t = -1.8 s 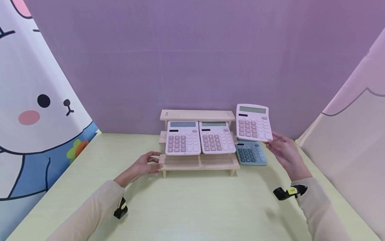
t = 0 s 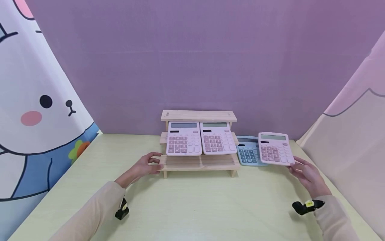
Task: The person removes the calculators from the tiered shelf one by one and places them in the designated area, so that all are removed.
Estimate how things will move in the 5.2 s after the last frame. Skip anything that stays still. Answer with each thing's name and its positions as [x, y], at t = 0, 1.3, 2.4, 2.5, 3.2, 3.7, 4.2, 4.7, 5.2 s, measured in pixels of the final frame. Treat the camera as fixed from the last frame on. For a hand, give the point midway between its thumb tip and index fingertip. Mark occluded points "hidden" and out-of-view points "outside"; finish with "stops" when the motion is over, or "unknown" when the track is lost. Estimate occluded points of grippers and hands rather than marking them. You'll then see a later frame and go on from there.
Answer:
right hand: [291, 161] [295, 165] [290, 164] [292, 164] [291, 162] [294, 164] [296, 164] [293, 161] [282, 161]

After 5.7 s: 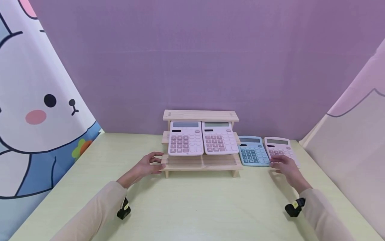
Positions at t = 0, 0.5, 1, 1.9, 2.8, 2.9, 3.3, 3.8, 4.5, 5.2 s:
right hand: [270, 160] [258, 160] [250, 158] [236, 150] [235, 148] [235, 148] [236, 148] [235, 149] [236, 151] [240, 152]

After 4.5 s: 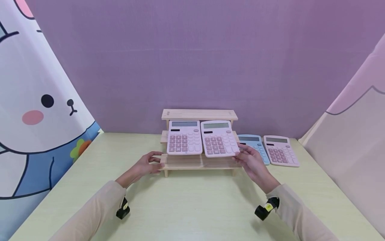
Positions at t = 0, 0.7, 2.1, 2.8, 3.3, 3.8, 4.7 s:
pink calculator: [220, 139] [224, 138] [251, 144] [263, 148] [265, 156] [264, 164] [261, 171]
right hand: [235, 150] [239, 151] [267, 157] [281, 162] [284, 171] [282, 177] [279, 184]

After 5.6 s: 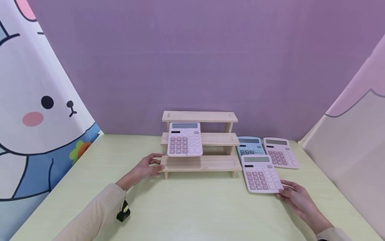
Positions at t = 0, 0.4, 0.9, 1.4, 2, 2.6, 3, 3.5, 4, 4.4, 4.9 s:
right hand: [278, 187] [279, 188] [279, 188] [279, 188] [280, 189] [282, 188] [278, 182] [261, 178] [246, 174] [235, 169] [220, 163]

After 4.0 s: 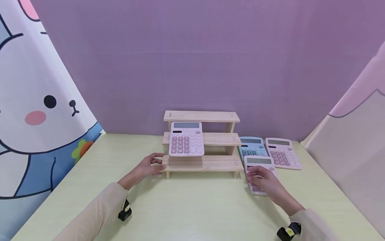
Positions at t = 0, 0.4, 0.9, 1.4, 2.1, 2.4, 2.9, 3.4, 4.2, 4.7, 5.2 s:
right hand: [248, 175] [237, 169] [222, 163] [209, 159] [202, 151] [201, 150] [201, 150] [201, 150] [202, 151] [203, 152] [205, 153]

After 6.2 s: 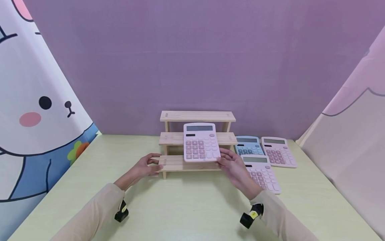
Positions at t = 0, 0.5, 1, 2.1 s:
pink calculator: [201, 142] [213, 143] [228, 144] [258, 150]
right hand: [217, 154] [229, 156] [244, 158] [277, 167]

